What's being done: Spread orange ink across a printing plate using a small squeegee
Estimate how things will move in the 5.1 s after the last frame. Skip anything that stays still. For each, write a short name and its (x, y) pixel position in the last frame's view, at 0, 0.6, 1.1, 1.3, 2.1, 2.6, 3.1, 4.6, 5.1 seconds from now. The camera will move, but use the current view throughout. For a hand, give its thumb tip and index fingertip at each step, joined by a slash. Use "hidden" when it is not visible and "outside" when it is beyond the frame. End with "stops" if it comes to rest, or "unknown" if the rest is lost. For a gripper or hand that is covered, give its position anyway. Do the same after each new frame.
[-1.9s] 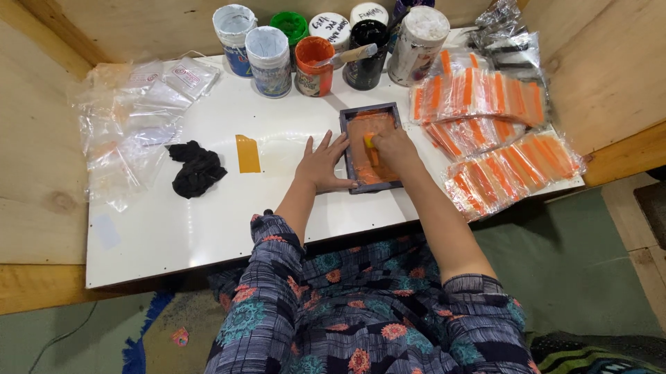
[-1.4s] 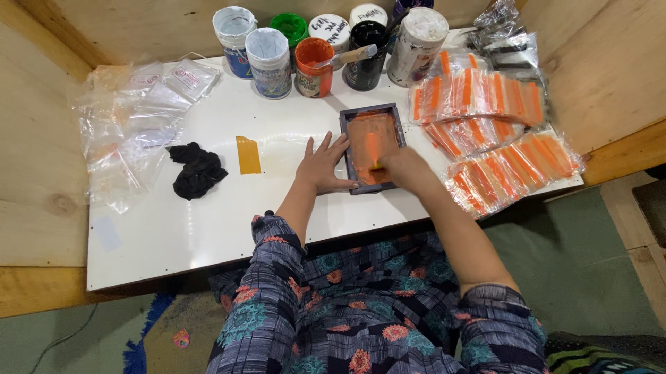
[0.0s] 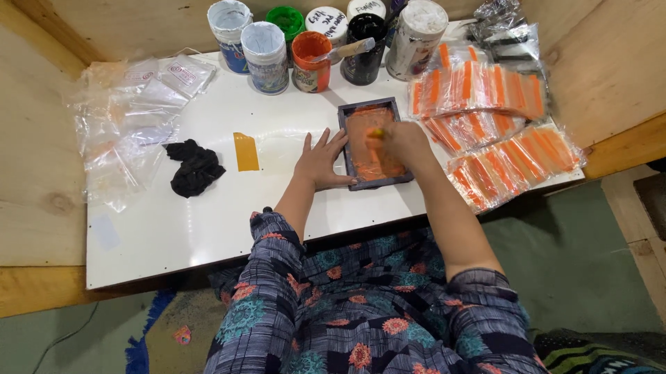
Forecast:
small yellow squeegee: (378, 133) (376, 156) (382, 130) (380, 137) (366, 124) (364, 132) (367, 144) (370, 123) (369, 140)
right hand: (388, 138)/(393, 137) (387, 161)/(384, 158) (390, 134)/(393, 136) (391, 136)/(393, 138) (372, 120)/(369, 124) (374, 128)/(370, 133) (377, 147)/(372, 149) (377, 124)/(371, 123) (382, 149)/(376, 147)

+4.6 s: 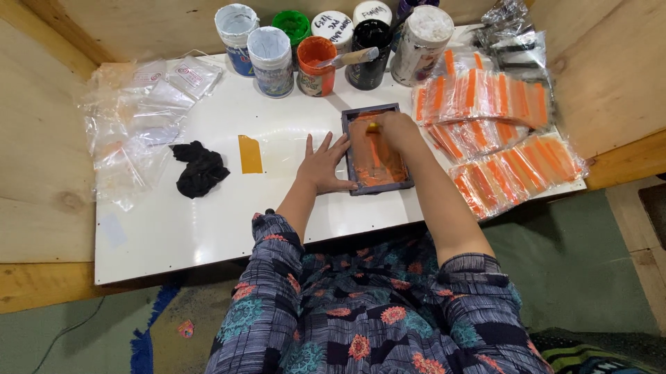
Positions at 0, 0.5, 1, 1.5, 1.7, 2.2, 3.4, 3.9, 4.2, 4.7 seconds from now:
small yellow squeegee: (374, 126) (372, 143) (380, 174) (373, 122) (371, 124) (375, 155) (384, 152) (381, 129) (369, 125) (372, 161)
right hand: (381, 128)/(375, 126) (385, 153)/(379, 151) (389, 175)/(385, 173) (381, 125)/(375, 122) (380, 122)/(376, 127) (390, 159)/(384, 160) (395, 158)/(390, 152) (382, 136)/(378, 133) (379, 125)/(375, 127) (383, 163)/(376, 164)

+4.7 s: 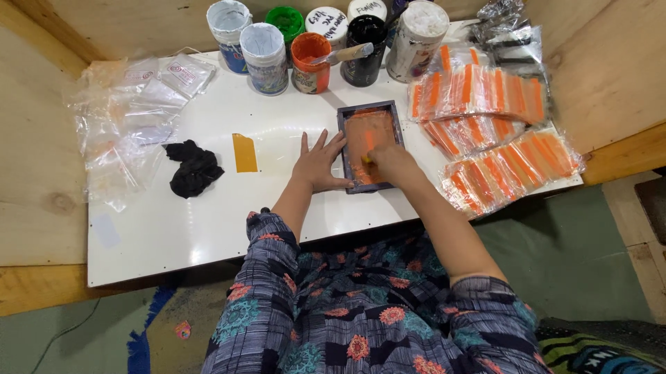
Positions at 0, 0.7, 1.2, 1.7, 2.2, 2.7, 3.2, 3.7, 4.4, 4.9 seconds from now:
small yellow squeegee: (368, 159) (369, 120) (358, 140) (359, 173) (375, 128) (368, 137) (373, 167) (375, 173) (373, 172) (374, 168)
left hand: (357, 187)/(346, 140) (357, 187)/(346, 142) (356, 186)/(346, 140) (357, 187)/(346, 140) (357, 187)/(346, 141) (358, 187)/(346, 141) (357, 187)/(347, 141) (357, 155)/(347, 140) (346, 129)/(346, 121) (345, 134)/(343, 121)
right hand: (379, 161)/(373, 162) (376, 123)/(372, 124) (373, 141)/(369, 143) (370, 172)/(363, 174) (381, 131)/(374, 126) (379, 140)/(373, 140) (384, 168)/(379, 169) (386, 173)/(384, 176) (389, 176)/(383, 176) (388, 170)/(379, 169)

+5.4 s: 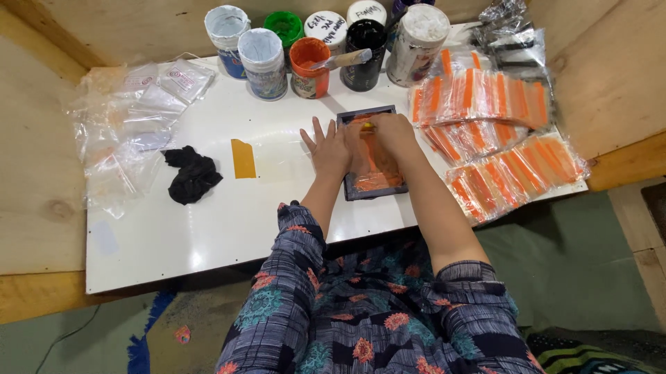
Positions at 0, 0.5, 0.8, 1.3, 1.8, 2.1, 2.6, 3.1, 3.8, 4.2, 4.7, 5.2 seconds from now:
small yellow squeegee: (368, 126) (366, 144) (372, 176) (376, 127) (364, 132) (363, 142) (373, 173) (374, 128) (376, 161) (361, 130) (360, 156) (370, 174)
right hand: (376, 126)/(371, 127) (378, 150)/(373, 151) (383, 177)/(379, 178) (381, 130)/(372, 122) (373, 129)/(369, 133) (371, 141)/(369, 142) (384, 176)/(376, 176) (380, 130)/(374, 129) (380, 172)/(380, 169) (367, 130)/(366, 132) (370, 159)/(368, 160) (373, 180)/(371, 176)

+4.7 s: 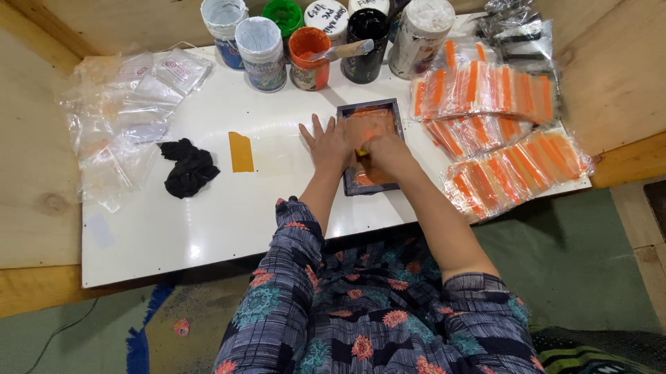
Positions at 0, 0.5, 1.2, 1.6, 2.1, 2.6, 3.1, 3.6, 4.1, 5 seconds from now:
small yellow squeegee: (362, 152) (371, 171) (373, 123) (369, 133) (373, 168) (367, 120) (373, 150) (376, 177) (386, 176) (373, 176)
left hand: (344, 128)/(341, 117) (344, 130)/(340, 118) (342, 130)/(340, 119) (342, 130)/(340, 118) (342, 132)/(340, 118) (341, 131)/(339, 118) (343, 129)/(339, 119) (343, 131)/(339, 118) (342, 134)/(339, 118) (347, 148)/(343, 131)
right hand: (371, 154)/(370, 156) (375, 176)/(373, 172) (375, 127)/(370, 121) (375, 132)/(371, 132) (378, 169)/(374, 168) (370, 123)/(366, 121) (379, 150)/(372, 148) (385, 177)/(376, 173) (385, 175)/(384, 169) (375, 168)/(374, 170)

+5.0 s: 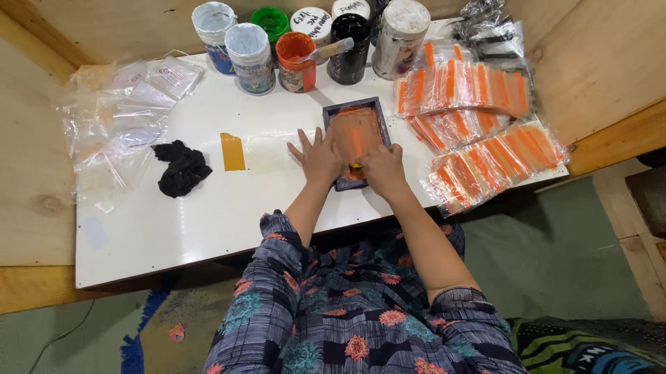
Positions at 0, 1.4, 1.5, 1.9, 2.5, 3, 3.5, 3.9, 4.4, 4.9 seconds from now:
small yellow squeegee: (357, 164) (361, 176) (361, 176) (361, 176) (361, 176) (361, 176) (361, 176) (357, 172) (357, 139) (349, 120)
crumpled black cloth: (182, 169) (182, 169) (182, 169) (182, 169) (218, 158) (210, 174) (220, 177) stops
right hand: (362, 164)/(362, 166) (407, 155)/(412, 144) (402, 153)/(406, 148) (349, 150)/(341, 158) (241, 166)/(230, 164) (228, 179)/(233, 185) (279, 172)/(272, 162) (362, 181)/(371, 165) (363, 141)/(364, 137) (357, 121)/(356, 122)

